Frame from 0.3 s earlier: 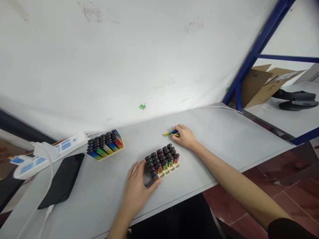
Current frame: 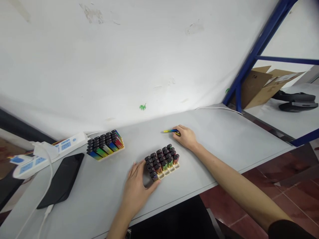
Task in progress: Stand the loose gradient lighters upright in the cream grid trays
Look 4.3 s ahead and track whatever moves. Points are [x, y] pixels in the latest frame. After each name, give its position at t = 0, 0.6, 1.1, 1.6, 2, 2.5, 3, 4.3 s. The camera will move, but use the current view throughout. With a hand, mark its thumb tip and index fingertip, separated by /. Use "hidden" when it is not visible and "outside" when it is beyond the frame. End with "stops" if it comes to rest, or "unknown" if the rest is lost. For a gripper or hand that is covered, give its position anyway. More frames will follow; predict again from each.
blue-yellow gradient lighter: [170, 131] [167, 131] [175, 129] [180, 128] [180, 127] [187, 127] [188, 130] [177, 157]
right hand: [174, 133]/[173, 131] [173, 133]/[171, 131] [175, 131]/[175, 129] [179, 128]/[179, 128] [177, 127]/[177, 127] [189, 120]/[183, 126] [187, 122]/[188, 133] [179, 160]/[177, 152]

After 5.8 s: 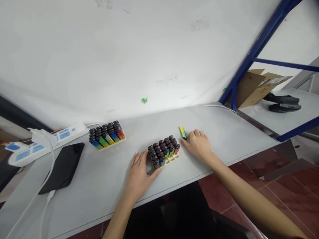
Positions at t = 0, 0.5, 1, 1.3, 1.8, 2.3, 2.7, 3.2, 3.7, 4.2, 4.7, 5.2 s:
green-yellow gradient lighter: [183, 133] [187, 131] [184, 131] [188, 136] [187, 137] [185, 140] [182, 150] [169, 158] [169, 158] hidden hidden hidden
cream grid tray of lighters: [164, 153] [164, 153] [164, 153] [164, 153] [164, 153] [164, 153] [164, 153] [164, 153] [164, 153] [162, 153] [154, 141] [143, 128]
left hand: [158, 166]/[148, 151] [158, 167]/[148, 151] [158, 167]/[148, 151] [158, 167]/[148, 151] [158, 167]/[148, 151] [158, 167]/[148, 151] [158, 167]/[147, 151] [159, 166]/[150, 151] [159, 167]/[150, 151] [159, 167]/[151, 151] [149, 160]/[144, 151] [149, 161]/[147, 155]
right hand: [183, 138]/[189, 137] [189, 125]/[188, 123] [182, 128]/[179, 134] [187, 129]/[189, 141] [187, 130]/[189, 142] [184, 136]/[184, 138] [184, 152]/[184, 143] [172, 162]/[169, 157] [172, 161]/[170, 157] [153, 171]/[150, 145] [140, 151]/[144, 134] [127, 132]/[134, 121]

